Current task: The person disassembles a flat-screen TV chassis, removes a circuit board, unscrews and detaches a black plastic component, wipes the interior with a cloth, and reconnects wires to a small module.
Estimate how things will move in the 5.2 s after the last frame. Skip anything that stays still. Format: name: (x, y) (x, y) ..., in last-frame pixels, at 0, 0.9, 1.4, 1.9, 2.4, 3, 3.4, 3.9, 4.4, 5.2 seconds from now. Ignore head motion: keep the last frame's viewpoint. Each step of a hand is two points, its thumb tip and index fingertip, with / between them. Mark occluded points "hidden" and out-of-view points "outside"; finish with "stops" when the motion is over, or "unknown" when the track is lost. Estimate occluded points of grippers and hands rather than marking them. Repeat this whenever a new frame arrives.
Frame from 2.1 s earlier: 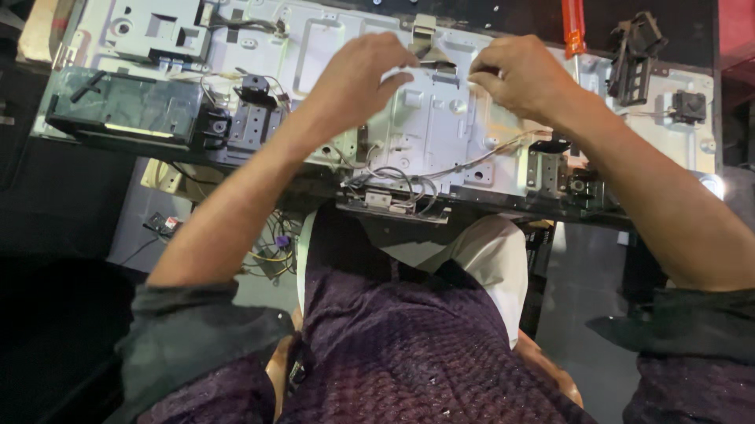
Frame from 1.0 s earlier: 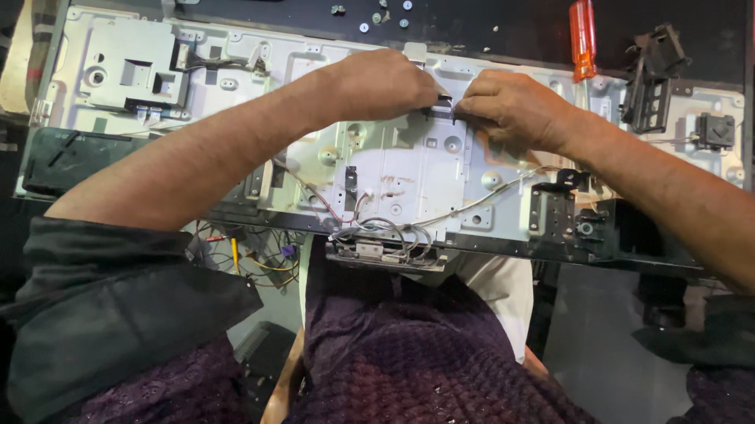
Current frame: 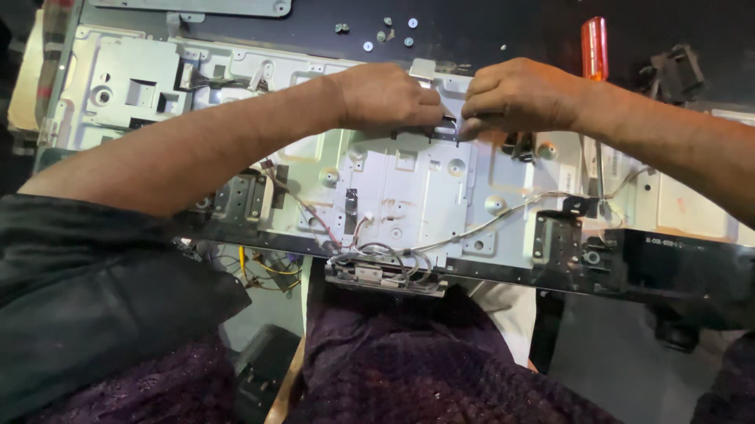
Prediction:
black flat ribbon cable: (444, 108) (445, 112) (423, 101) (424, 103) (422, 100) (419, 102) (418, 102) (427, 97) (428, 83) (436, 93)
left hand: (416, 122)/(426, 117) (418, 121)/(435, 115) (385, 124)/(392, 121) (390, 127)/(399, 127) (393, 112)/(400, 108) (395, 113)/(401, 110) (396, 117)/(401, 111) (391, 106)/(396, 94) (428, 69)/(432, 46) (430, 61)/(427, 77)
right hand: (468, 139)/(469, 118) (467, 137)/(471, 120) (475, 138)/(474, 133) (422, 134)/(477, 142) (426, 129)/(491, 141) (424, 130)/(475, 142) (423, 127)/(467, 138) (440, 90)/(467, 71) (434, 69)/(432, 56) (440, 66)/(438, 64)

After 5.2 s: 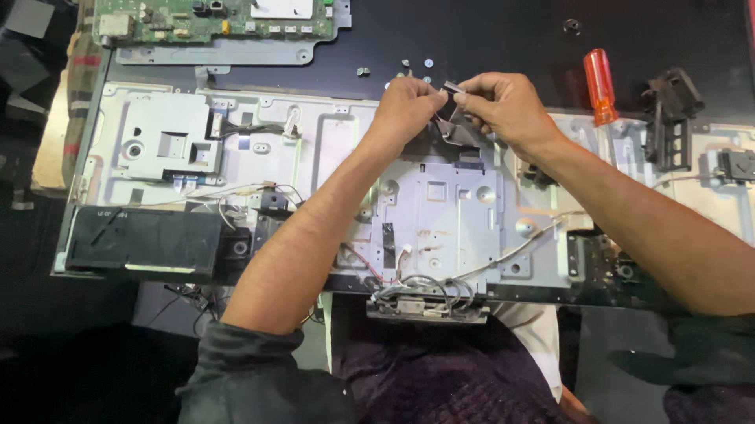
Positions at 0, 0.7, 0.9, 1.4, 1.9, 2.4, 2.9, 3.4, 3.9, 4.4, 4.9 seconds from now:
black flat ribbon cable: (452, 122) (452, 128) (452, 129) (453, 132) (454, 133) (457, 132) stops
left hand: (444, 94)/(441, 109) (444, 93)/(444, 116) (444, 95)/(445, 117) (440, 100)/(439, 122) (444, 102)/(449, 121) (450, 98)/(452, 117) (451, 99)/(454, 119) (450, 103)/(456, 119) (450, 106)/(454, 122) (455, 110)/(457, 130) (455, 109)/(457, 128)
right hand: (458, 98)/(454, 97) (459, 100)/(454, 97) (459, 100)/(456, 97) (459, 102)/(453, 97) (460, 96)/(459, 103) (463, 85)/(465, 107) (471, 76)/(469, 105) (469, 81)/(469, 107) (475, 77)/(467, 102) (457, 91)/(464, 111) (460, 89)/(465, 108)

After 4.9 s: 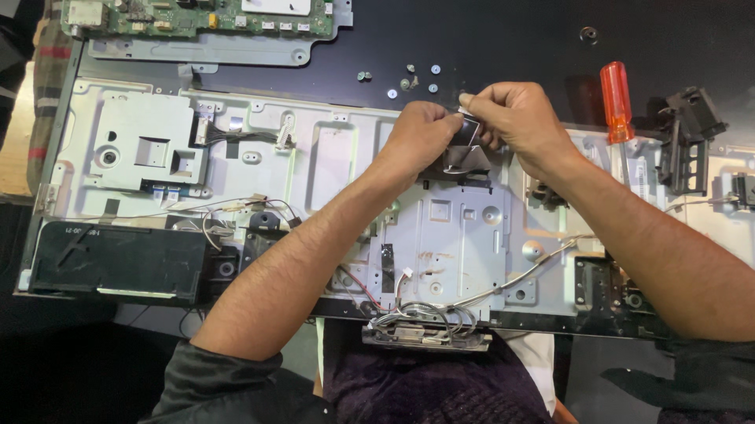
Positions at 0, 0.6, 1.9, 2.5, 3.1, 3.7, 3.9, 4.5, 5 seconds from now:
left hand: (460, 117)/(461, 137) (453, 113)/(456, 134) (449, 105)/(453, 115) (455, 113)/(455, 114) (462, 115)/(458, 131) (466, 117)/(460, 135) (466, 119)/(459, 137) (463, 118)/(459, 136) (458, 115)/(456, 135)
right hand: (467, 98)/(471, 118) (470, 105)/(468, 109) (465, 113)/(462, 103) (465, 109)/(468, 113) (481, 84)/(476, 109) (482, 83)/(476, 115) (465, 98)/(472, 118) (475, 97)/(468, 107) (488, 106)/(466, 101)

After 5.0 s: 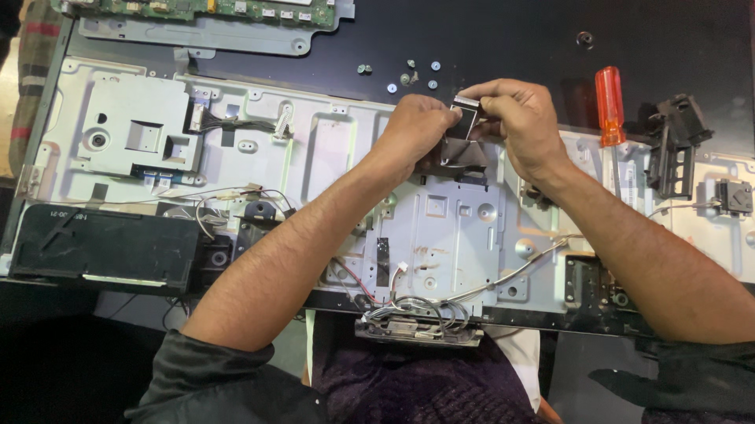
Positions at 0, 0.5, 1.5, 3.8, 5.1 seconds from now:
black flat ribbon cable: (460, 139) (459, 140) (459, 131) (445, 152) (445, 152)
left hand: (457, 111)/(454, 130) (454, 109)/(453, 130) (458, 132)/(452, 137) unknown
right hand: (487, 102)/(465, 96) (492, 108)/(469, 101) (479, 85)/(478, 94) (566, 222)/(559, 214) (709, 359)/(728, 335)

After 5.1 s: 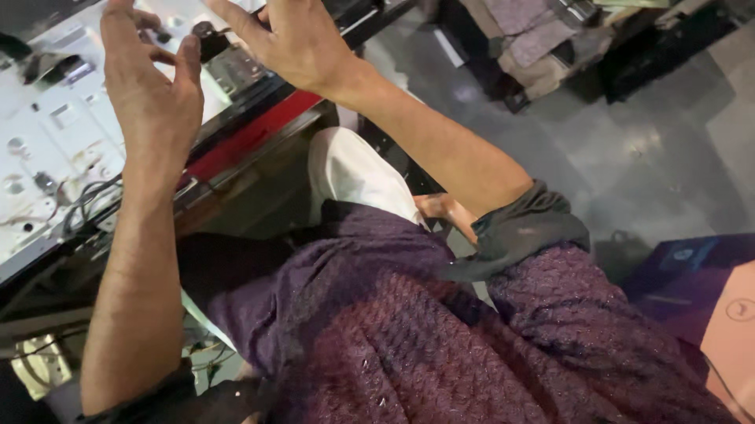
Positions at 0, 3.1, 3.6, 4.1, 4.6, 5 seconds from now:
blue checked cloth: hidden hidden hidden outside (19, 165) (110, 140)

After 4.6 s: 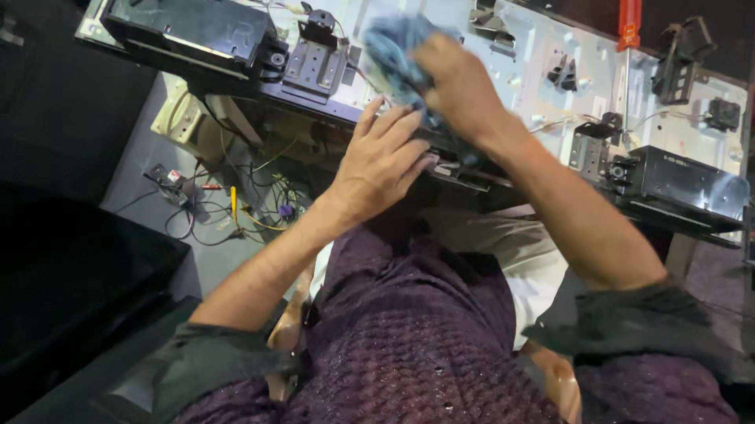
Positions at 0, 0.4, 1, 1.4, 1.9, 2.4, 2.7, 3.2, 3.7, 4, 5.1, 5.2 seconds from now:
black flat ribbon cable: (490, 20) (490, 20) (490, 20) (490, 20) (490, 20) (490, 20) (490, 20) (490, 20) (490, 20) (490, 20) (482, 6) (481, 25)
blue checked cloth: (403, 57) (466, 107) (408, 29) (371, 82) (501, 23) (370, 121) (256, 22) (235, 47) (353, 33) (473, 101) (496, 23) (519, 31)
left hand: (428, 162)/(428, 138) (425, 167)/(440, 138) (423, 175)/(436, 155) (421, 181)/(434, 162) (398, 81)/(382, 20) (348, 80)/(355, 84) (231, 14)/outside (226, 10)/(231, 16) (353, 60)/(347, 34) (419, 117)/(438, 83) outside (482, 0)/outside
right hand: (438, 73)/(431, 51) (496, 130)/(475, 104) (407, 59)/(391, 35) (389, 59)/(377, 35) (513, 8)/outside (393, 179)/(399, 119) (470, 137)/(466, 120) (482, 142)/(481, 132) (455, 157)/(482, 86) (457, 126)/(456, 98) (511, 27)/(511, 2) (526, 40)/(527, 21)

